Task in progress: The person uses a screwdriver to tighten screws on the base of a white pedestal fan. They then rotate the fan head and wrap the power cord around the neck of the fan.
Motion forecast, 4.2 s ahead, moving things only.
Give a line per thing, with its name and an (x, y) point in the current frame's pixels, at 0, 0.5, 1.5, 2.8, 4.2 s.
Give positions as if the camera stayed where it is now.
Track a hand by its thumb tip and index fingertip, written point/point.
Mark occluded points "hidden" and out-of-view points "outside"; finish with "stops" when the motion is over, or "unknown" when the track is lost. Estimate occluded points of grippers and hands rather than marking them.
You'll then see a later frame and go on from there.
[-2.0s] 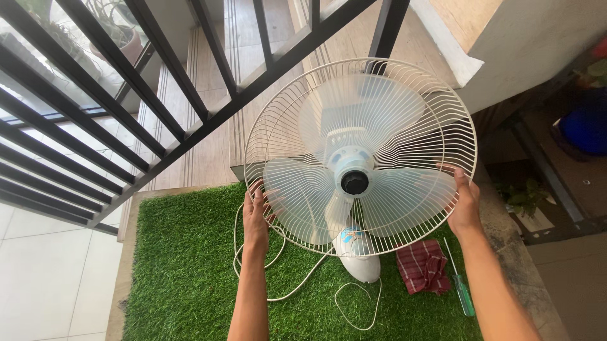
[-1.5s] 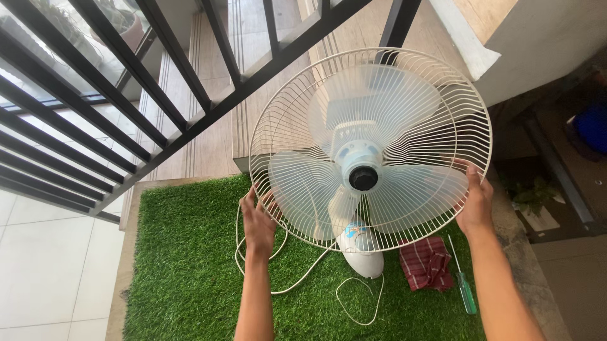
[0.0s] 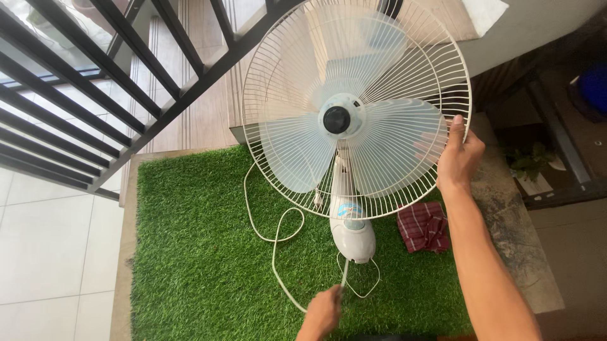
white electric fan: (345, 128) (377, 170) (411, 198) (433, 246) (478, 245)
white power cord: (277, 241) (248, 221) (282, 157) (381, 196) (413, 211)
left hand: (341, 292)/(342, 293) (277, 236)/(279, 239) (284, 123)/(274, 127) (418, 157)/(399, 167) (385, 161)/(377, 179)
right hand: (457, 117)/(439, 125) (497, 151)/(478, 161) (510, 189)/(504, 184) (538, 217)/(530, 207) outside

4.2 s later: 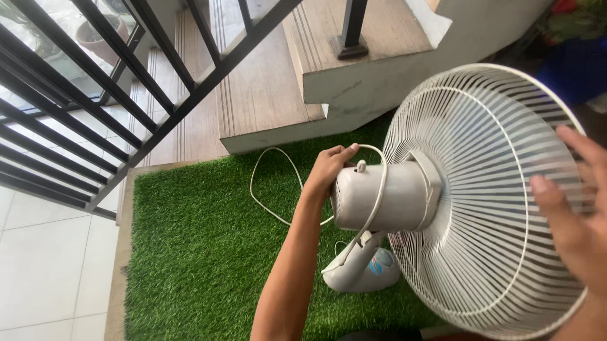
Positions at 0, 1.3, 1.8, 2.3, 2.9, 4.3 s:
white electric fan: (432, 201) (429, 211) (429, 209) (424, 191) (430, 211) (415, 207)
white power cord: (381, 185) (371, 218) (362, 205) (365, 208) (365, 213) (353, 231)
left hand: (356, 143)/(350, 162) (372, 207)/(365, 194) (340, 200)/(344, 202) (343, 262)/(342, 262) (368, 175)/(349, 167) (351, 213)/(347, 204)
right hand: (537, 179)/(567, 136) (515, 192)/(528, 159) (514, 179)/(530, 145) (514, 145)/(520, 114) (523, 205)/(536, 179) (493, 191)/(503, 159)

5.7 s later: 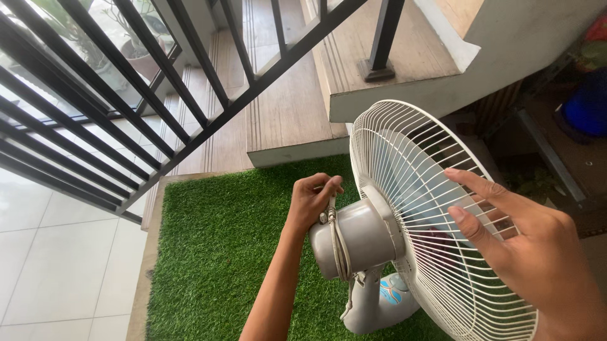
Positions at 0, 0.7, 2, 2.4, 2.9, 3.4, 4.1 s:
white electric fan: (398, 232) (416, 220) (366, 163) (352, 144) (341, 143) (351, 152) (337, 162)
white power cord: (339, 242) (354, 213) hidden hidden hidden hidden hidden
left hand: (338, 180)/(338, 190) (364, 212)/(359, 170) (351, 128)/(363, 119) (304, 107)/(314, 113) (273, 124)/(274, 105) (277, 171)/(269, 157) (264, 197)/(259, 185)
right hand: (452, 211)/(458, 175) (532, 220)/(506, 178) (353, 95)/(369, 76) (322, 81)/(340, 67) (317, 89)/(321, 64) (459, 135)/(448, 128) (426, 150)/(423, 135)

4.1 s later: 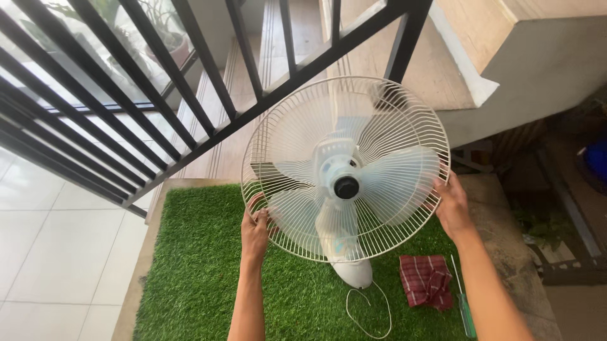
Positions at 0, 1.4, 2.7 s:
left hand: (263, 208)/(259, 194) (281, 246)/(261, 227) (297, 300)/(298, 297)
right hand: (436, 178)/(434, 162) (445, 208)/(451, 192) (411, 308)/(405, 294)

